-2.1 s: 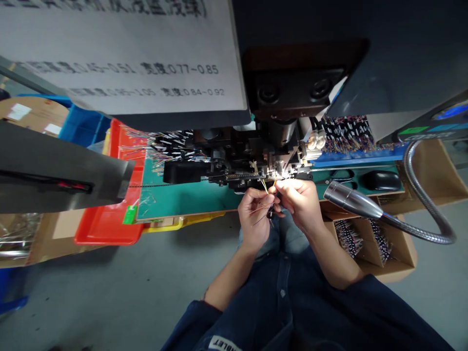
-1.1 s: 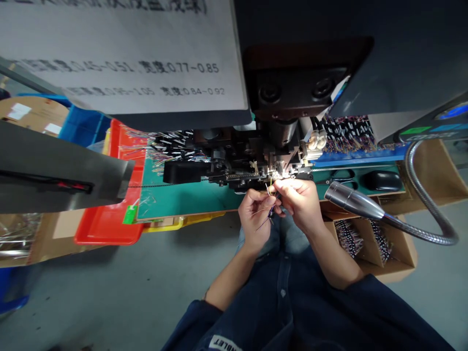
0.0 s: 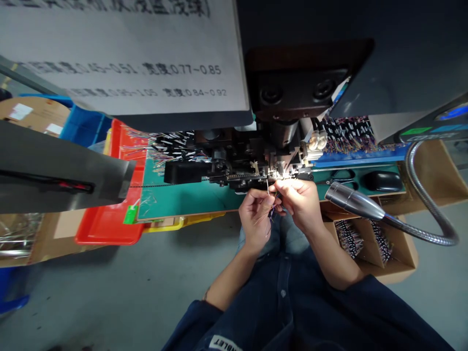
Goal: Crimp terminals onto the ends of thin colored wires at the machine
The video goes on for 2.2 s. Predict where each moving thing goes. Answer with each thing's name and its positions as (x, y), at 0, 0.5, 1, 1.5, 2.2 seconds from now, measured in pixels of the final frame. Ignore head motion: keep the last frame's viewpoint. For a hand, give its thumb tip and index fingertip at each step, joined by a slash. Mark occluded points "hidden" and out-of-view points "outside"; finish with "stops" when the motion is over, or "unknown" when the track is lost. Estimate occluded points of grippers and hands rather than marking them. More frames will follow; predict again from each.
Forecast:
colored wire bundle with black sleeve: (273, 203) (273, 204) (274, 204) (274, 204) (277, 213)
left hand: (272, 195)/(268, 200) (271, 194)/(267, 199) (275, 197)/(271, 200) (276, 195)/(271, 200) (280, 208)/(274, 211)
right hand: (275, 180)/(270, 193) (274, 180)/(269, 191) (271, 181)/(267, 192) (272, 179)/(269, 193) (282, 221)/(283, 219)

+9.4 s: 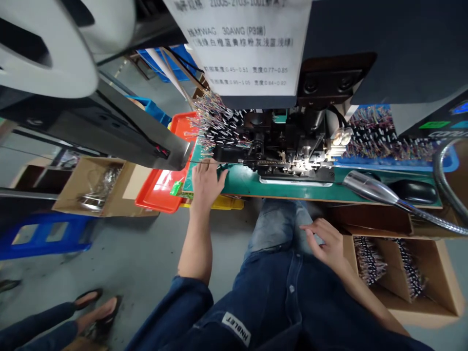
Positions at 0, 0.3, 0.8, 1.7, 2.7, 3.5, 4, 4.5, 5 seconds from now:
colored wire bundle with black sleeve: hidden hidden (265, 210) (297, 216) (299, 217) (296, 217) (296, 217) (289, 206) (293, 194)
left hand: (225, 168)/(221, 161) (221, 165)/(220, 163) (265, 210)/(262, 209) (292, 198)/(298, 201) (304, 211)/(296, 210) (302, 208)/(295, 213) (302, 214)/(295, 216) (298, 196)/(289, 203) (291, 188)/(288, 193)
right hand: (307, 229)/(298, 230) (300, 231)/(292, 231) (277, 231)/(276, 226) (301, 235)/(300, 245) (301, 207)/(300, 206) (301, 201)/(298, 198) (301, 190)/(297, 193) (301, 188)/(294, 183) (296, 178)/(288, 183)

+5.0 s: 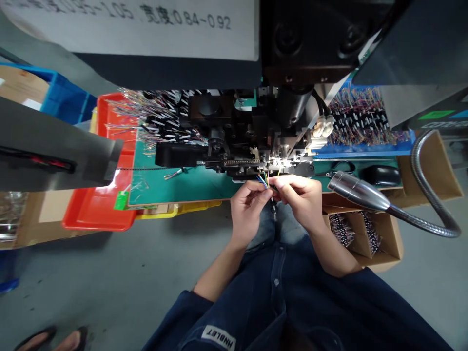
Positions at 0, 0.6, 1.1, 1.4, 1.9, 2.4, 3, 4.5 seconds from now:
right hand: (273, 180)/(265, 184) (273, 169)/(266, 179) (272, 173)/(267, 183) (272, 172)/(269, 185) (275, 168)/(271, 184) (272, 171)/(268, 183) (274, 168)/(271, 184) (270, 172)/(267, 182)

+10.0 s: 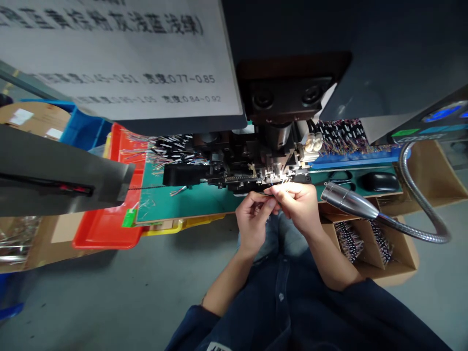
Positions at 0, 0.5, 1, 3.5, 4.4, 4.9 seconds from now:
colored wire bundle with black sleeve: (184, 187) (184, 187) (184, 187) (185, 207) (301, 270) (298, 249)
left hand: (274, 198)/(269, 204) (271, 197)/(267, 202) (273, 199)/(268, 205) (199, 203)/(196, 197) (281, 225)/(283, 218) (277, 216)/(273, 216)
right hand: (268, 187)/(264, 194) (272, 181)/(264, 189) (278, 201)/(279, 207) (372, 220)/(365, 217) (290, 265)/(287, 274) (292, 247)/(291, 261)

